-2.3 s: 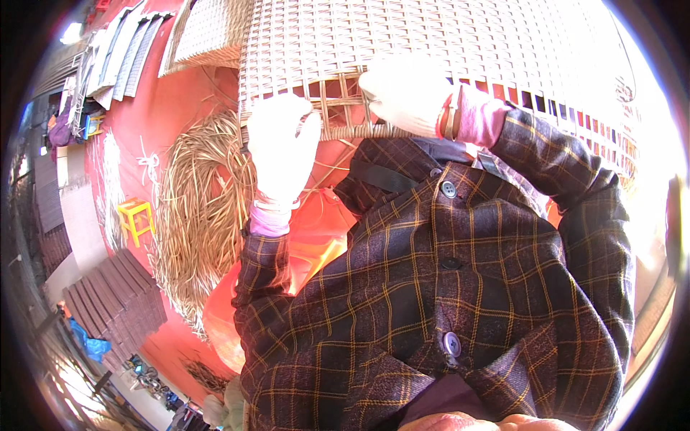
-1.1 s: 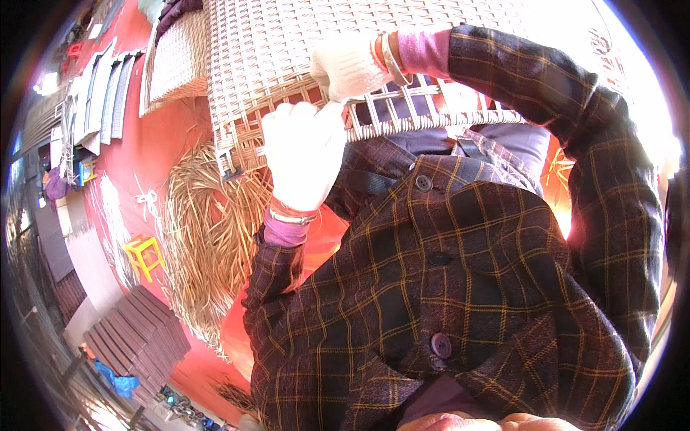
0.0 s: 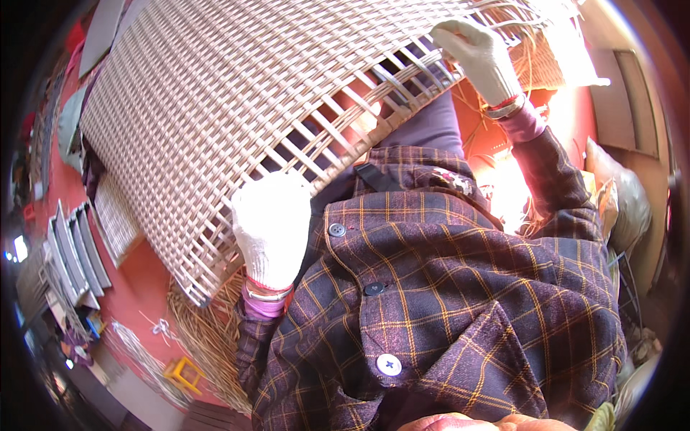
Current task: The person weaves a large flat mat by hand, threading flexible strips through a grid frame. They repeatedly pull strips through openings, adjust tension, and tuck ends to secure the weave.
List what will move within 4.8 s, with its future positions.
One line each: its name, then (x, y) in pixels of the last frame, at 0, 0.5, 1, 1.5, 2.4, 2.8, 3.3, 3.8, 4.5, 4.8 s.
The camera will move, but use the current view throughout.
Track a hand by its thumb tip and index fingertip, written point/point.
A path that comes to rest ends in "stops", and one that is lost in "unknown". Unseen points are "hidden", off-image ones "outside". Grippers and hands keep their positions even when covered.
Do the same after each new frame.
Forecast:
large woven wicker panel: (259, 92) (307, 22) (312, 20) (312, 17) (317, 12) (318, 10) (312, 13) (309, 14) (306, 9) (260, 23)
flexible tan weaving strip: (377, 95) (440, 65) (456, 56) (458, 55) (462, 52) (458, 50) (457, 42) (454, 44) (447, 46) (438, 60)
left hand: (300, 193)/(295, 178) (340, 164)/(343, 158) (352, 150)/(345, 150) (351, 147)/(348, 148) (356, 142)/(346, 152) (356, 140)/(350, 151) (345, 148)/(349, 151) (358, 159)/(354, 136) (353, 151)/(354, 134) (369, 147)/(369, 130)
right hand: (440, 36)/(435, 36) (522, 30)/(512, 25) (511, 34)/(507, 26) (521, 37)/(517, 35) (514, 24)/(505, 22) outside/(498, 8) outside/(498, 10) (513, 10)/(499, 9) (519, 15)/(511, 26) (505, 21)/(498, 18)

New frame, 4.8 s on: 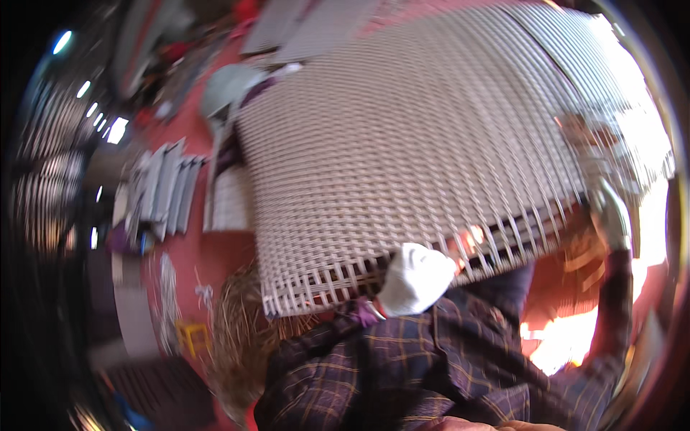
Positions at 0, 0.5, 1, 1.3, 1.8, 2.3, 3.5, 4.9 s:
large woven wicker panel: (415, 145) (403, 143) (430, 171) (435, 176) (425, 177) (407, 196) (395, 186) (379, 148)
flexible tan weaving strip: (533, 216) (528, 218) (508, 218) (508, 220) (505, 221) (519, 224) (398, 258) (387, 258)
left hand: (448, 276)/(453, 266) (453, 264)/(451, 261) (441, 264)/(445, 260) (438, 263)/(442, 255) (446, 249)/(447, 244) (441, 241)/(445, 231) (297, 282)/(294, 273) (283, 280)/(281, 281)
right hand: (604, 183)/(599, 178) (599, 171)/(597, 177) (579, 174)/(576, 169) (579, 162)/(578, 178) (596, 161)/(588, 171) (595, 166)/(588, 164) (609, 148)/(599, 146) (595, 148)/(589, 152)

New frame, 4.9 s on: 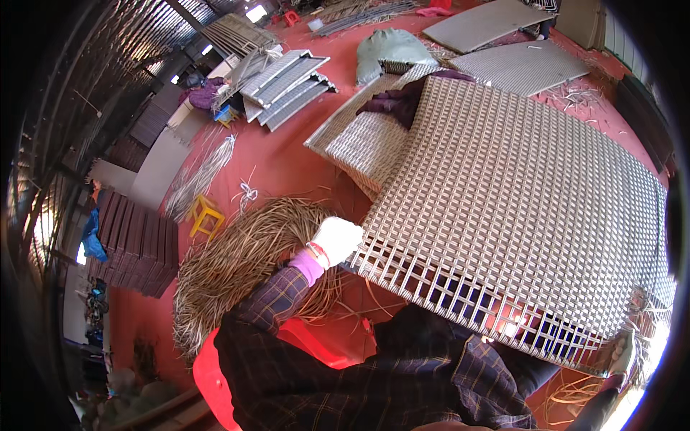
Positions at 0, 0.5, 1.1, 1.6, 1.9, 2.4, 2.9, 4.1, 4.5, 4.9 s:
large woven wicker panel: (517, 205) (524, 207) (526, 209) (511, 205) (510, 205) (503, 206) (524, 202) (539, 209) (537, 205) (494, 214)
flexible tan weaving strip: (453, 293) (456, 294) (458, 293) (454, 287) (455, 287) (457, 290) (467, 293) (476, 304) (471, 301) (376, 256)
left hand: (357, 240)/(354, 240) (356, 237)/(353, 237) (361, 232)/(358, 226) (368, 229)/(365, 223) (367, 230)/(365, 223) (368, 232)/(366, 226) (359, 235)/(358, 229) (352, 225)/(353, 233) (357, 225)/(358, 233) (357, 231)/(358, 237)

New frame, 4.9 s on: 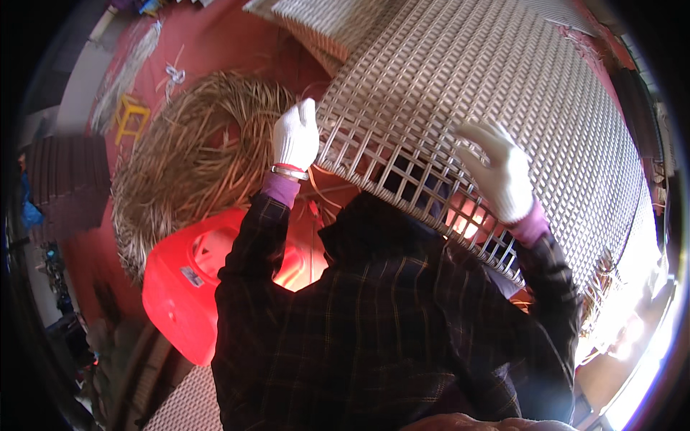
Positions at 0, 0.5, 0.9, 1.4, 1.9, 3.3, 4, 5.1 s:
large woven wicker panel: (507, 119) (487, 101) (484, 93) (484, 102) (484, 106) (514, 109) stops
flexible tan weaving strip: (334, 135) (296, 116) (293, 117) (307, 123) (315, 119) (329, 116) (433, 139) (466, 126)
left hand: (310, 103)/(311, 111) (299, 126)/(316, 124) (311, 134)/(321, 130) (332, 141)/(343, 129) (335, 140)/(350, 132) (349, 157)/(346, 152) (393, 131)/(393, 116) (442, 146)/(446, 131)
right hand: (466, 154)/(465, 132) (336, 126)/(327, 107) (338, 118)/(324, 105) (352, 100)/(344, 94) (353, 104)/(345, 98) (335, 123)/(333, 133) (471, 159)/(463, 163) (469, 144)/(463, 147)

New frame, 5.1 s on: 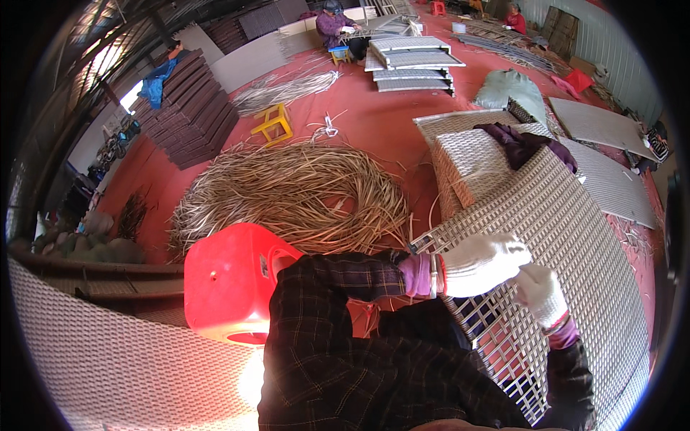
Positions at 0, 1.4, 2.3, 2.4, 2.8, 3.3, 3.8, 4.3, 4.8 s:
flexible tan weaving strip: (523, 267) (489, 258) (492, 279) (492, 277) (468, 263) (433, 226) (431, 231) (430, 231) (434, 213)
left hand: (506, 270)/(512, 263) (452, 233)/(455, 230) (471, 270)/(475, 268) (471, 266)/(478, 265) (446, 247)/(451, 245) (417, 220)/(420, 220) (419, 219)/(427, 217) (422, 209)/(431, 209) (431, 221)/(429, 223)
right hand: (519, 285)/(514, 286) (520, 303)/(519, 310) (507, 296)/(504, 301) (508, 294)/(505, 300) (486, 282)/(480, 289) (455, 281)/(447, 280) (441, 253)/(437, 253) (431, 256)/(431, 255) (454, 264)/(452, 255)

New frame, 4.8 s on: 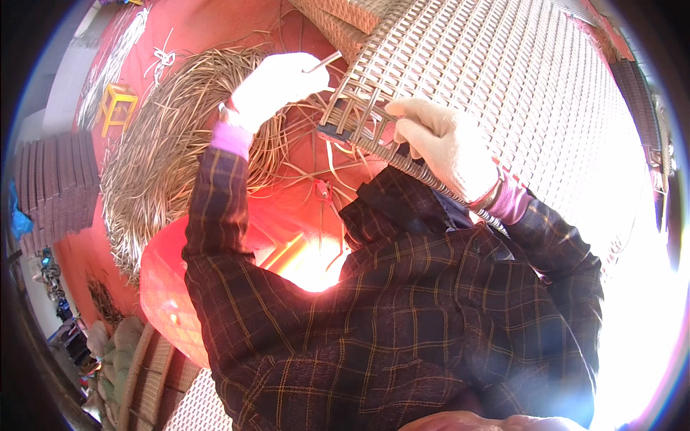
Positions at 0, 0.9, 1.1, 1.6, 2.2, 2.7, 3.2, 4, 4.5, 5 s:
flexible tan weaving strip: (326, 62) (330, 79) (324, 73) (350, 80) (343, 91) (358, 86) (402, 100) (378, 107) (390, 100) (425, 117)
left hand: (328, 76)/(327, 79) (334, 94)/(334, 93) (318, 92)/(327, 81) (312, 90)/(331, 75) (320, 86)/(332, 79) (339, 89)/(345, 84) (369, 93)/(384, 81) (348, 105)/(356, 97) (366, 101)/(378, 93) (387, 106)/(413, 99)
right hand: (399, 124)/(388, 109) (370, 102)/(355, 85) (372, 91)/(366, 77) (378, 74)/(368, 68) (357, 126)/(359, 129) (363, 108)/(362, 121) (432, 98)/(432, 109) (382, 124)/(375, 131) (403, 109)/(400, 118) (457, 151)/(442, 133)

